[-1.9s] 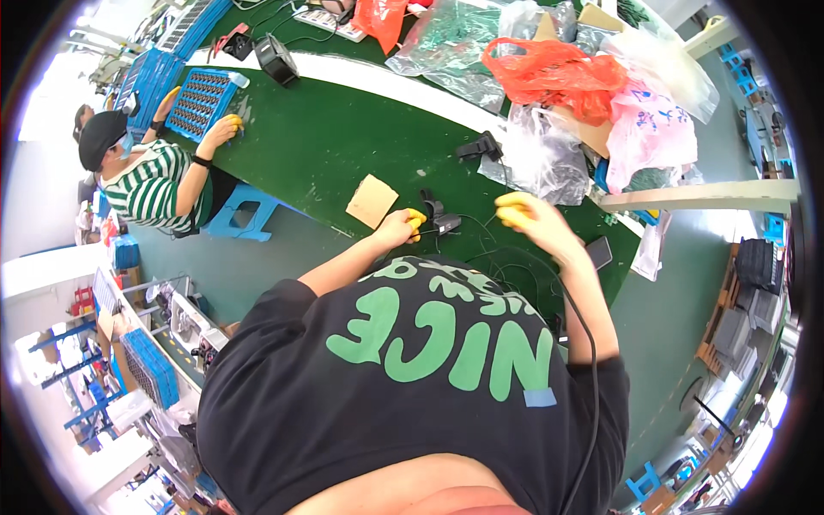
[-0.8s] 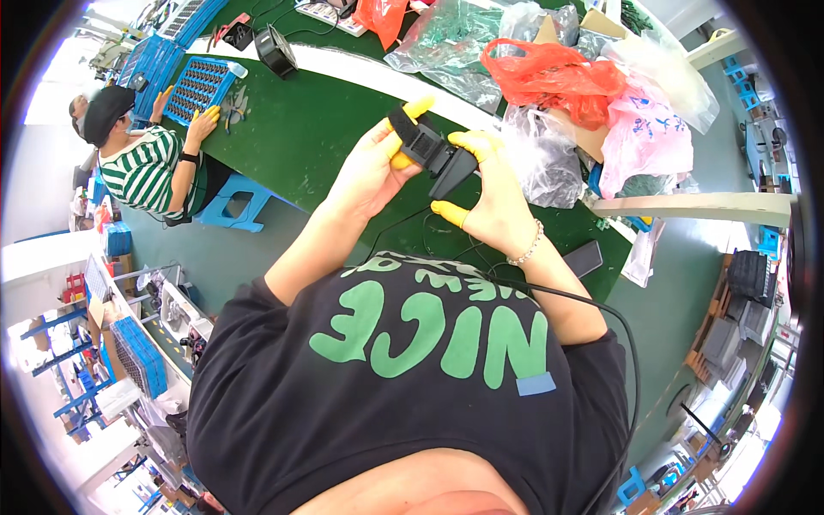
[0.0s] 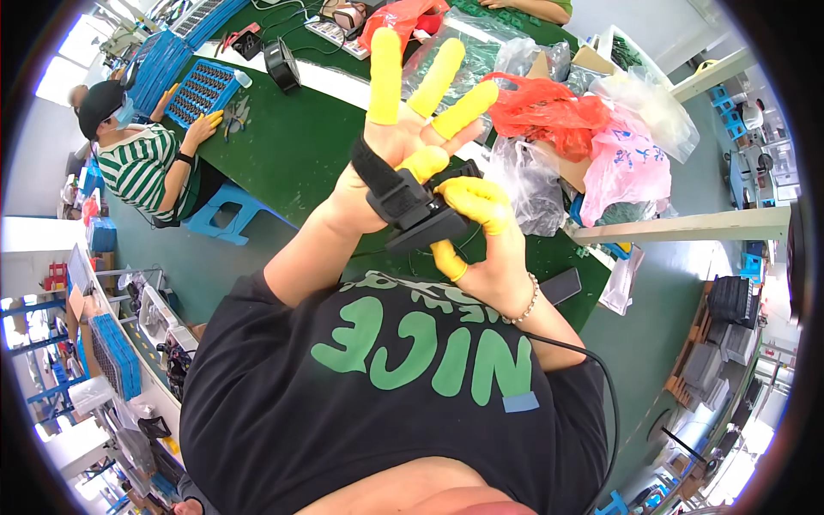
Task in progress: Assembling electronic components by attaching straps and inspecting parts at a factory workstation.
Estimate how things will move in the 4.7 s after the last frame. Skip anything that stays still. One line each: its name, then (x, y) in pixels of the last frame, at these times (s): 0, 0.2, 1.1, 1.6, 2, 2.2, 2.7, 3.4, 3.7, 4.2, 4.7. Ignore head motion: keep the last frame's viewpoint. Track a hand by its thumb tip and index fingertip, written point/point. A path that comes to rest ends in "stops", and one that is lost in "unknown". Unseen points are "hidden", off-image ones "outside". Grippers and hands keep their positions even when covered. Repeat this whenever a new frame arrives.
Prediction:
black wrist camera with strap: (417, 216) (433, 200) (438, 205) (416, 209) (415, 207) (418, 204) (416, 220) (418, 213) (418, 218) (420, 255) (399, 297)
left hand: (450, 161)/(390, 35) (467, 184)/(406, 35) (504, 118)/(526, 81) (520, 87)/(531, 69) (498, 54)/(518, 49) (503, 61)/(522, 61) (518, 74)/(543, 72) (526, 75)/(538, 64) (543, 101)/(557, 86) (573, 158)/(585, 141) (588, 361)/(610, 357)
right hand: (434, 247)/(452, 193) (431, 249)/(475, 173) (426, 231)/(448, 184) (405, 235)/(433, 199) (406, 233)/(430, 201) (412, 228)/(434, 200) (412, 244)/(421, 209) (424, 231)/(432, 210) (418, 235)/(433, 213) (437, 285)/(419, 227) (425, 260)/(405, 248)

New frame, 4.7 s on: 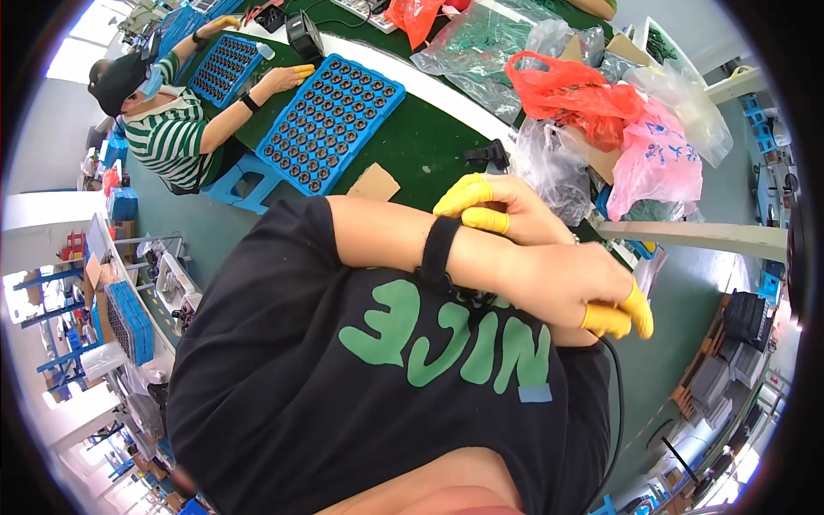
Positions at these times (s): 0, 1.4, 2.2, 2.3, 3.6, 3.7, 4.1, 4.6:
black wrist camera with strap: (438, 261) (443, 186) (447, 185) (446, 185) (459, 243) (460, 240) (462, 230) (459, 238)
left hand: (621, 340)/(642, 339) (549, 50)/(565, 51) (543, 64)/(559, 62) (542, 65)/(559, 64) (552, 304)/(565, 308) (546, 294)/(557, 297) (544, 267)/(554, 269) (527, 270)/(539, 274)
right hand: (467, 225)/(447, 211) (470, 204)/(474, 172) (455, 195)/(463, 187) (455, 196)/(464, 188) (502, 159)/(490, 150) (497, 168)/(488, 156) (482, 193)/(482, 174) (470, 205)/(467, 190)

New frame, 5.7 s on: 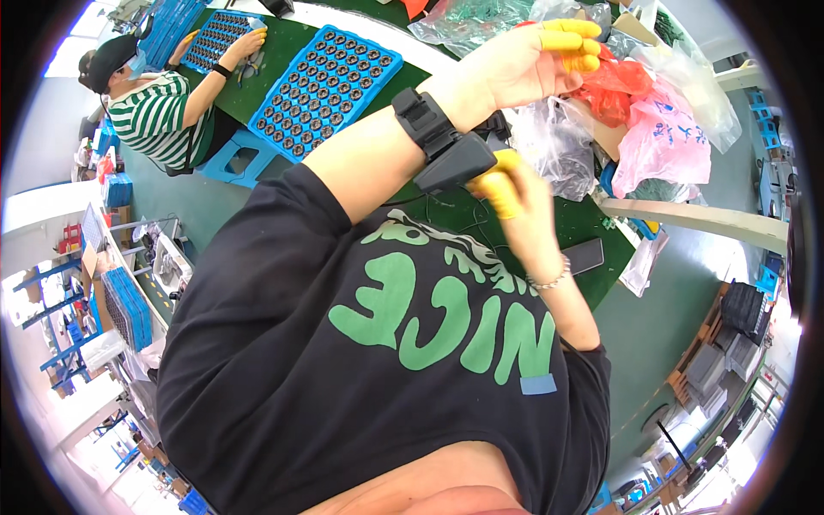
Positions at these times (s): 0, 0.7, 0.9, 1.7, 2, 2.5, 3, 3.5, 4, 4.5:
black wrist camera with strap: (444, 151) (446, 232) (454, 239) (457, 231) (452, 231) (453, 237) (453, 240) (448, 235) (449, 222) (429, 114)
left hand: (577, 43)/(598, 44) (552, 229)/(565, 228) (549, 245)/(561, 245) (525, 259)/(537, 260) (526, 249)/(538, 251) (535, 255)/(546, 253) (514, 277)/(516, 272) (514, 264)/(519, 263) (512, 243)/(512, 240) outside
right hand: (485, 175)/(487, 170) (454, 210)/(452, 189) (468, 158)/(471, 157) (470, 205)/(473, 184) (461, 220)/(461, 200) (479, 158)/(477, 158) (472, 152)/(473, 155) (465, 209)/(470, 196) (457, 215)/(453, 182) (486, 125)/(493, 108)

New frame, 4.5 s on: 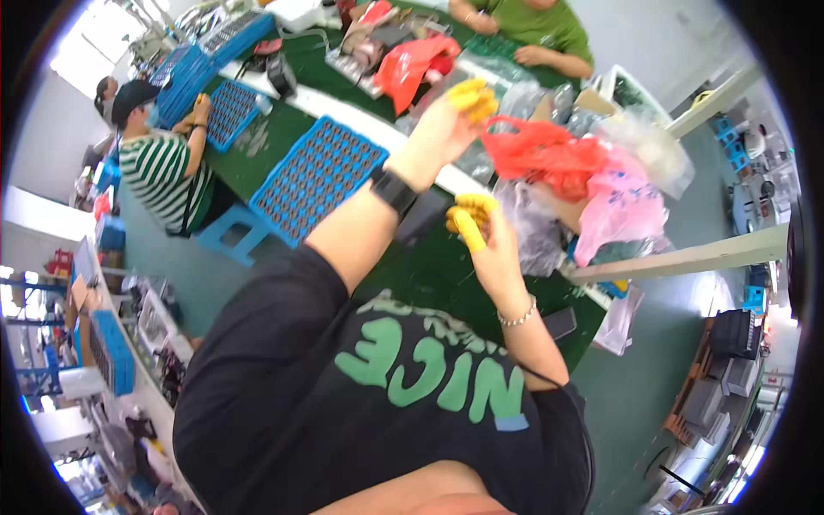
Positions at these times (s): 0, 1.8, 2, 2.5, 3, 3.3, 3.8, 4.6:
black wrist camera with strap: (412, 209) (411, 246) (405, 235) (413, 229) (408, 221) (400, 226) (407, 230) (387, 242)
left hand: (475, 98)/(483, 87) (488, 134)/(499, 127) (496, 158)/(506, 150) (467, 222)/(469, 219) (473, 200)/(477, 196) (480, 138)/(487, 132) (456, 97)/(465, 84) (465, 115)/(475, 96)
right hand: (457, 219)/(464, 203) (412, 253)/(422, 249) (447, 233)/(461, 217) (422, 224)/(426, 215) (412, 229)/(414, 234) (446, 222)/(449, 209) (409, 243)/(435, 220) (404, 253)/(411, 246)

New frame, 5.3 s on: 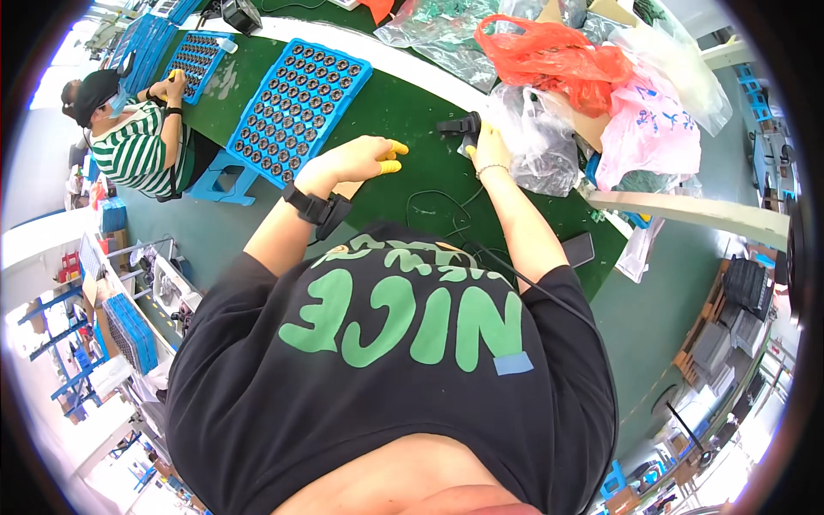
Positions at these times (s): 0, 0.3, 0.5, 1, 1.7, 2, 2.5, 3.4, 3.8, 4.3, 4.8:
black wrist camera with strap: (322, 212) (331, 208) (335, 205) (322, 209) (316, 216) (326, 222) (325, 217) (317, 218) (340, 209) (289, 182) (315, 235)
black wrist camera with strap: (465, 126) (425, 113) (444, 96) (444, 102) (438, 127) (441, 124) (451, 132) (466, 142) (492, 123) (381, 41) (472, 119)
left hand: (397, 168)/(405, 152) (422, 146)/(418, 93) (431, 120)/(431, 80) (422, 121)/(420, 96) (451, 158)/(468, 80) (457, 150)/(482, 80) (442, 149)/(436, 124) (433, 115)/(448, 112) (472, 162)/(488, 67) (381, 72)/(380, 14) (454, 149)/(474, 55)
right hand: (471, 145)/(488, 122) (443, 138)/(447, 111) (460, 129)/(472, 98) (461, 130)/(475, 101) (444, 141)/(466, 101) (469, 126)/(479, 116) (516, 109)/(509, 105) (484, 145)/(491, 114) (511, 109)/(483, 100) (570, 194)/(560, 183) (571, 228)/(552, 205)

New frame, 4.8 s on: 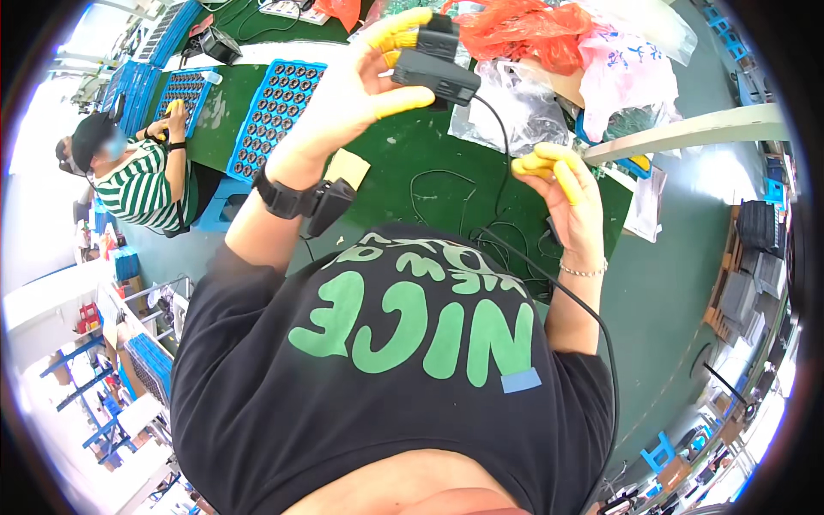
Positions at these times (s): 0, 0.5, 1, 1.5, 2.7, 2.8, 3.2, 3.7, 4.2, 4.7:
black wrist camera with strap: (315, 203) (301, 251) (301, 259) (265, 265) (282, 288) (282, 287) (273, 292) (259, 295) (261, 293) (282, 281)
black wrist camera with strap: (436, 67) (412, 89) (394, 126) (304, 102) (393, 150) (395, 149) (352, 151) (341, 216) (361, 192) (365, 152)
left hand: (430, 103)/(430, 20) (413, 142)/(390, 33) (384, 157)/(390, 82) (306, 139)/(281, 67) (356, 199)/(366, 137) (356, 204)/(373, 146) (338, 162)/(338, 117) (344, 215)/(366, 171) (350, 189)/(336, 146) (389, 181)/(363, 117)
right hand: (564, 167)/(541, 150) (451, 191)/(429, 161) (489, 84)/(462, 98) (432, 122)/(431, 112) (408, 138)/(390, 123) (414, 131)/(394, 115) (383, 172)/(359, 150) (370, 255)/(349, 250) (384, 260)/(367, 251) (398, 158)/(375, 139)

